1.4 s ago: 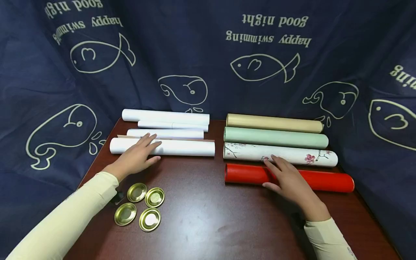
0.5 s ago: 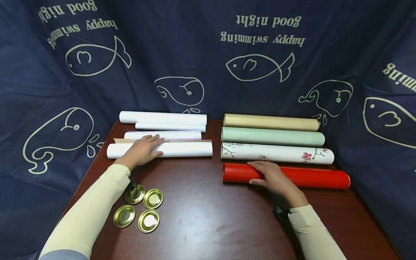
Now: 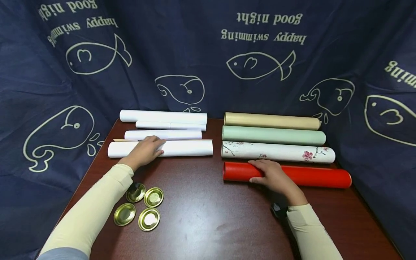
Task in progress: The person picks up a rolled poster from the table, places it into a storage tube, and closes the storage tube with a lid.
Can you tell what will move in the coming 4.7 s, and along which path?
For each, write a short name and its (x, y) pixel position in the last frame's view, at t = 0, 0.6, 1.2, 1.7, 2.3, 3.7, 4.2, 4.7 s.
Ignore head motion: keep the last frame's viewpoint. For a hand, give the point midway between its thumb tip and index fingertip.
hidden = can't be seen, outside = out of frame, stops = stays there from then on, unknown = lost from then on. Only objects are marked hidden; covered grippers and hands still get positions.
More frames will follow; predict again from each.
white rolled poster with brown edge: (161, 149) (160, 151) (160, 151) (160, 152) (158, 153) (165, 161) (170, 162) (177, 163)
left hand: (168, 146) (168, 149) (167, 153) (168, 151) (165, 153) (171, 163) (176, 163) (186, 165)
right hand: (253, 171) (253, 171) (253, 172) (254, 172) (257, 174) (262, 174) (259, 175) (256, 176)

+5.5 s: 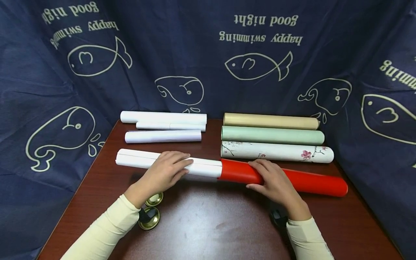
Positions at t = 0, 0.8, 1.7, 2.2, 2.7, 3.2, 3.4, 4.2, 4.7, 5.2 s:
white rolled poster with brown edge: (181, 164) (188, 170) (199, 175) (199, 175) (199, 176) (197, 175) (197, 175) (198, 175) (198, 177) (200, 177)
red storage tube: (284, 178) (280, 180) (275, 183) (275, 183) (275, 183) (275, 183) (276, 183) (274, 183) stops
left hand: (194, 166) (202, 172) (213, 176) (213, 178) (195, 176) (175, 172) (171, 172) (178, 172) (194, 177) (205, 179)
right hand: (252, 175) (248, 178) (242, 181) stops

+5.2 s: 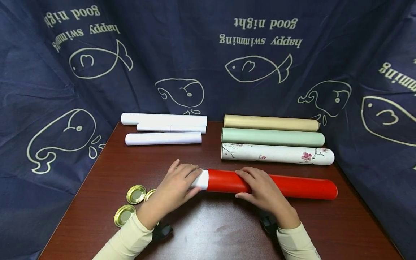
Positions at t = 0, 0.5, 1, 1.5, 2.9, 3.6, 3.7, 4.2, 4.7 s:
left hand: (205, 181) (210, 182) (199, 180) (186, 178) (210, 185) (210, 184) (207, 183) (179, 182) (167, 194)

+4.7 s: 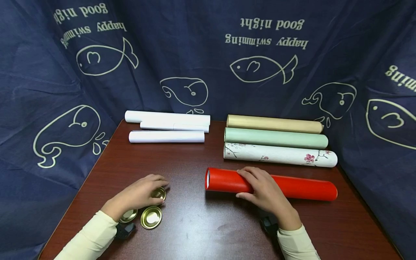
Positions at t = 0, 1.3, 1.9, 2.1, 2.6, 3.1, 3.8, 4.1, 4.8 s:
red storage tube: (272, 185) (272, 185) (271, 185) (271, 185) (269, 186) (268, 186) (272, 185) (280, 182) (288, 175)
gold metal lid: (157, 195) (163, 188) (193, 177) (200, 178) (204, 180) (203, 182) (207, 182) (217, 179) (227, 170)
left hand: (169, 192) (174, 187) (200, 177) (206, 178) (211, 180) (208, 181) (213, 181) (197, 170) (162, 158)
right hand: (241, 185) (241, 185) (242, 185) (240, 185) (239, 186) (238, 187) (240, 186) (248, 181) (256, 172)

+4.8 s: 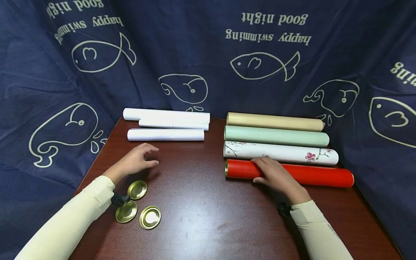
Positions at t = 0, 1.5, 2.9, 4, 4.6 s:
left hand: (161, 157) (170, 134) (173, 136) (173, 138) (172, 139)
right hand: (256, 171) (257, 148) (250, 150) (248, 150) (250, 147)

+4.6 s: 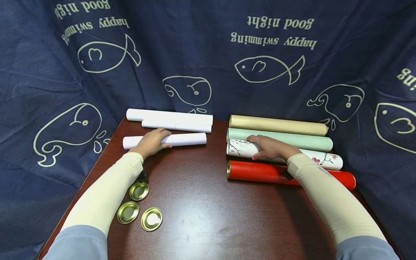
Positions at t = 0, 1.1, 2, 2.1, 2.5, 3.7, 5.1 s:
pale lavender-white rolled poster: (165, 141) (159, 146) (167, 156) (169, 158) (171, 160) (187, 168) (204, 172)
white floral storage tube: (285, 155) (301, 174) (284, 172) (283, 172) (283, 173) (278, 175) (278, 177)
left hand: (174, 141) (168, 146) (174, 157) (175, 160) (178, 161) (200, 170) (201, 173)
right hand: (253, 150) (263, 165) (254, 169) (253, 170) (253, 172) (247, 175) (245, 176)

